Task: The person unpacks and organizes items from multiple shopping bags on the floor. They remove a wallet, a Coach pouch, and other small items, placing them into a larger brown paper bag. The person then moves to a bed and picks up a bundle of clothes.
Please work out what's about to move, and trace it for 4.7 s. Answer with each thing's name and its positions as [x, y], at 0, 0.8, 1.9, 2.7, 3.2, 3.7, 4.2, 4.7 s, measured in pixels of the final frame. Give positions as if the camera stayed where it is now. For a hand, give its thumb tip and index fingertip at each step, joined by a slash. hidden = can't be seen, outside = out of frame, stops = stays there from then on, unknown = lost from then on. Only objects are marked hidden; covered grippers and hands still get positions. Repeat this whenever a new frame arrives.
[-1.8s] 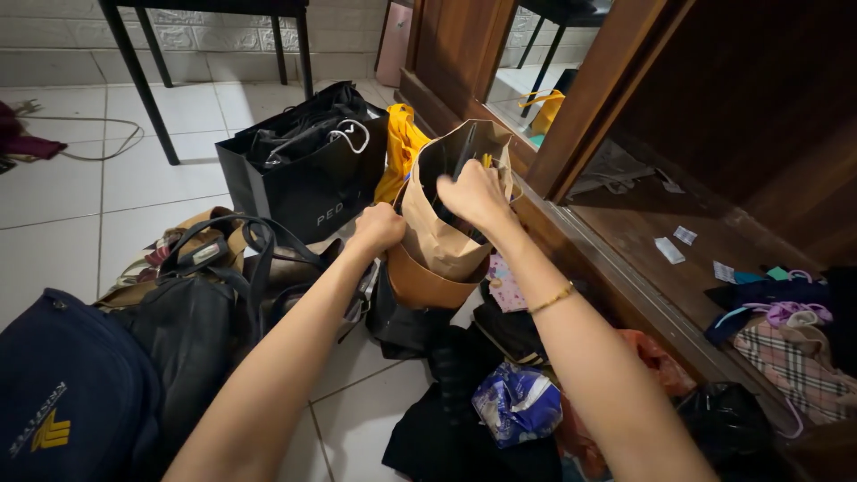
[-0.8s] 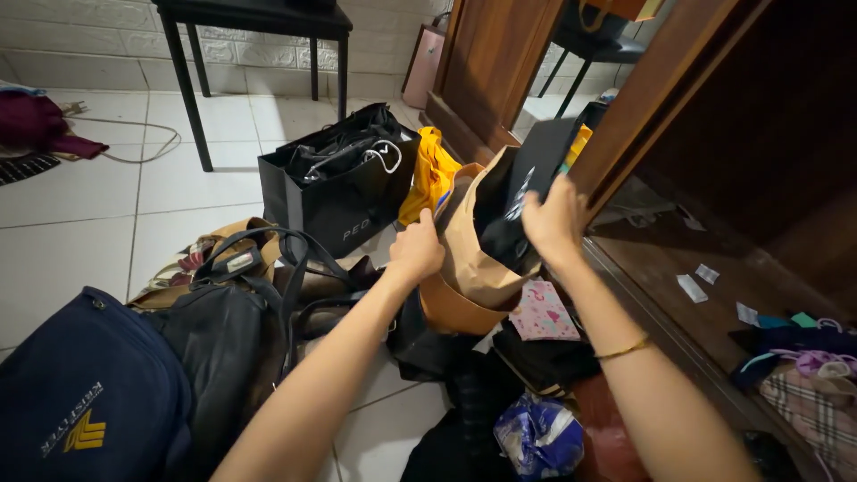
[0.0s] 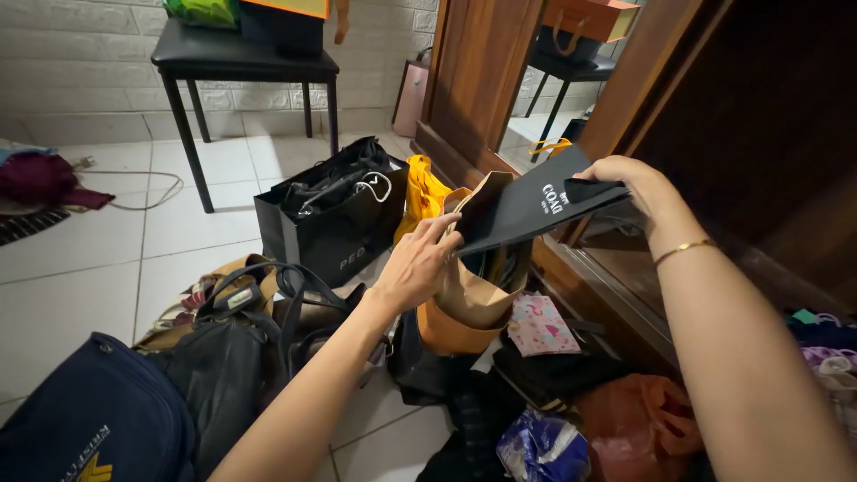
black Coach paper bag: [538, 204] [479, 226] [471, 231] [471, 231] hidden hidden hidden hidden
pink patterned gift bag: [540, 325] [540, 325] [527, 311] [571, 273] [621, 232] [610, 226] [599, 199] [543, 235]
left hand: [443, 266]/[460, 238] [475, 269]/[467, 261] [501, 382]/[504, 368] [564, 326]/[577, 311] [515, 293]/[536, 271] [497, 294]/[498, 273] [504, 303]/[491, 287] [486, 298]/[474, 268]
right hand: [580, 176]/[580, 187] [477, 224]/[497, 217] [540, 331]/[564, 330] [593, 290]/[604, 280] [674, 234]/[667, 218] [636, 174]/[636, 159] [608, 115]/[593, 103] [538, 164]/[531, 153]

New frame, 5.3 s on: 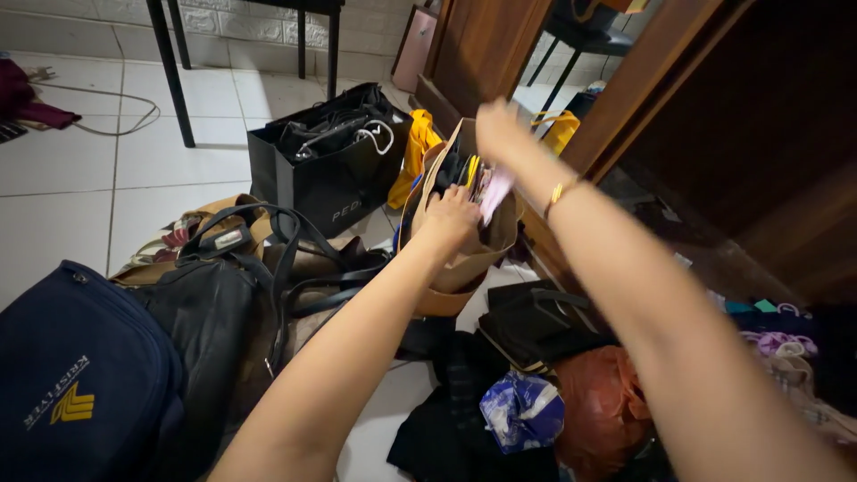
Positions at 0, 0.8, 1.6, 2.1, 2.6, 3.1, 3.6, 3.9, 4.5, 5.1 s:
pink patterned gift bag: [495, 190] [560, 216] stops
black Guess paper bag: [536, 321] [536, 321] [550, 289] [632, 267] [705, 201] [667, 228] [623, 190] [662, 181] [587, 174] [526, 148]
large brown paper bag: [463, 214] [501, 201] [501, 201] [501, 201] [501, 201] [501, 201] [501, 201] [501, 201] [478, 226] [488, 216]
left hand: [467, 240]/[470, 214] [513, 247]/[516, 234] [501, 314]/[504, 309] [523, 308]/[508, 267] [567, 280]/[533, 245] [609, 230]/[573, 202] [576, 197]/[563, 185] [561, 201]/[545, 199] [466, 228]/[455, 161] [466, 200]/[456, 185]
right hand: [492, 146]/[491, 133] [559, 341]/[560, 341] [559, 299]/[556, 293] [659, 302]/[650, 279] [816, 233]/[794, 199] [714, 248]/[708, 224] [693, 229]/[653, 215] [659, 217]/[678, 194] [631, 184]/[625, 149] [557, 148]/[560, 144]

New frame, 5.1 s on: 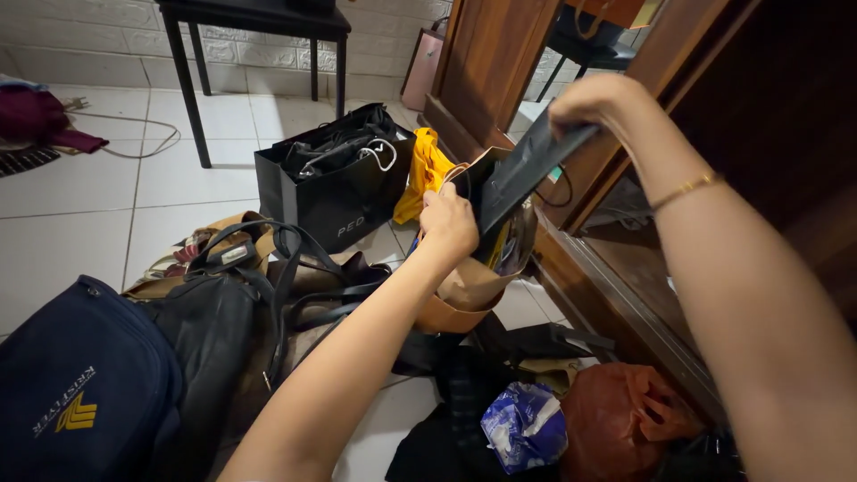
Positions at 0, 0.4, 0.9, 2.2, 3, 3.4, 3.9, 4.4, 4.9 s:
black Guess paper bag: [522, 171] [485, 206] hidden hidden hidden hidden hidden hidden hidden
black bag with grey ribbon handles: [542, 344] [542, 344] [542, 344] [635, 275] [574, 204] [524, 206] [501, 207] [503, 217] [505, 232]
large brown paper bag: [485, 241] [485, 249] [504, 233] [504, 233] [484, 237] [486, 245] [507, 238] stops
left hand: [464, 224]/[455, 209] [454, 223]/[456, 190] [532, 266]/[540, 235] [571, 338]/[554, 289] [510, 268]/[475, 228] [490, 260]/[477, 251] [481, 249]/[476, 227] [541, 290]/[542, 254] [506, 374]/[522, 362]
right hand: [557, 170]/[561, 166] [458, 210]/[467, 210] [588, 246]/[585, 252] [667, 250]/[660, 237] [579, 212]/[577, 196] [547, 194]/[559, 195] [470, 184]/[482, 175] [534, 191]/[536, 178] [565, 353]/[568, 350]

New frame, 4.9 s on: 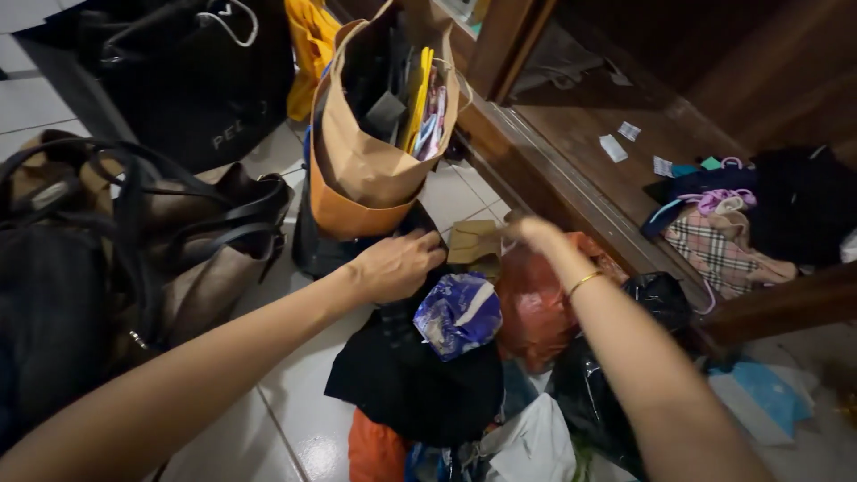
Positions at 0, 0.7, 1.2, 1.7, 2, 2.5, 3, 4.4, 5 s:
small tan paper bag: [475, 245] [519, 144] [491, 247] [505, 281] [493, 342] [521, 327] [527, 355] stops
blue and white plastic packet: [458, 315] [458, 315] [458, 315] [458, 315] [458, 315] [458, 315] [475, 262] [462, 329] [462, 329]
black plastic bag: [616, 361] [616, 361] [616, 361] [616, 361] [616, 361] [616, 361] [616, 361] [708, 308] [705, 382]
left hand: [421, 273]/[436, 257] [436, 251]/[442, 236] [450, 303]/[426, 275] [432, 318]/[418, 300] [428, 309]/[438, 291] [446, 283]/[443, 257] [437, 280]/[440, 241] [547, 330]/[518, 291] [620, 326]/[603, 296]
right hand: [487, 236]/[491, 231] [548, 165]/[535, 159] [527, 211]/[513, 229] [521, 256]/[505, 252] [486, 303]/[472, 292] [489, 271]/[491, 271] [474, 243]/[479, 227] [649, 369]/[658, 348] [665, 352]/[660, 339]

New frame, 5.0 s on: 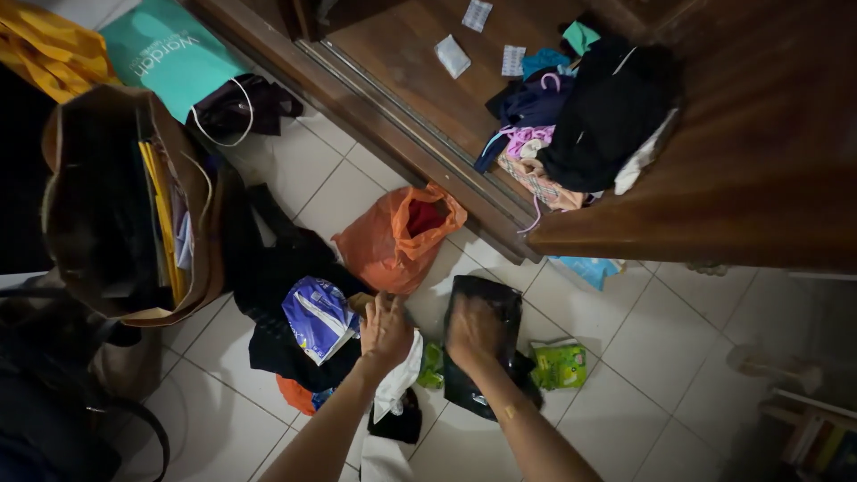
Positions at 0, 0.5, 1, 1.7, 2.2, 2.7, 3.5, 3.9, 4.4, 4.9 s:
black plastic bag: [485, 345] [460, 367] [460, 367] [460, 367] [460, 367] [460, 367] hidden hidden hidden hidden
orange plastic bag: [399, 238] [405, 243] [354, 300] [140, 409] [167, 413] stops
left hand: [407, 325]/[400, 294] [353, 323]/[345, 299] [304, 347]/[298, 320] [53, 461]/[32, 432] [68, 385]/[34, 321] [79, 388]/[34, 305] unknown
right hand: [461, 322]/[462, 309] [419, 253]/[424, 249] [315, 337]/[330, 337] [130, 470]/[155, 409] [287, 334]/[327, 298] [353, 319]/[392, 288] [41, 354]/[40, 265] outside unknown

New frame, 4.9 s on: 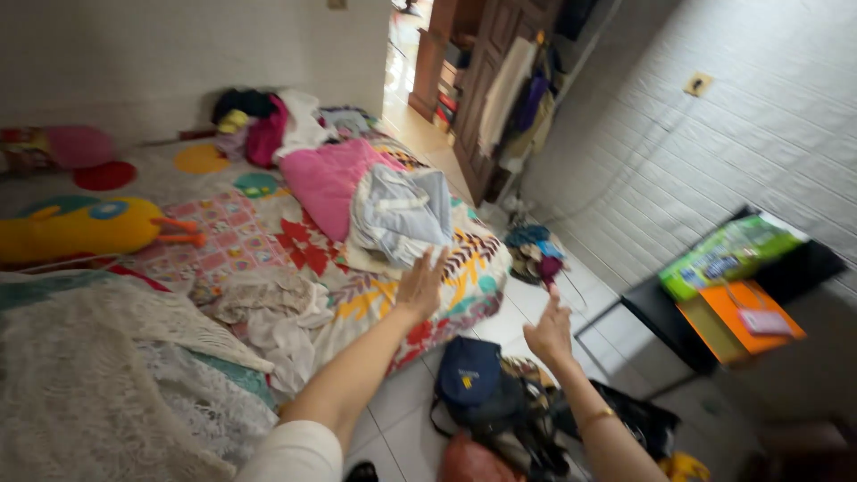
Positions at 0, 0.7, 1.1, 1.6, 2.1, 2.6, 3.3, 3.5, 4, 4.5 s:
left hand: [432, 285]/[444, 247] [437, 243]/[445, 226] [475, 197]/[486, 182] [479, 165]/[487, 153] [503, 155]/[503, 144] [496, 150]/[491, 140] [415, 127]/[407, 119] [402, 126]/[392, 119] [384, 89]/[375, 85] [348, 100]/[337, 97]
right hand: [528, 325]/[558, 285] [503, 262]/[509, 227] [518, 218]/[525, 185] [527, 170]/[527, 137] [535, 152]/[527, 125] [538, 134]/[527, 115] [452, 99]/[436, 84] [433, 93]/[417, 79] [395, 66]/[378, 58] [352, 74]/[334, 67]

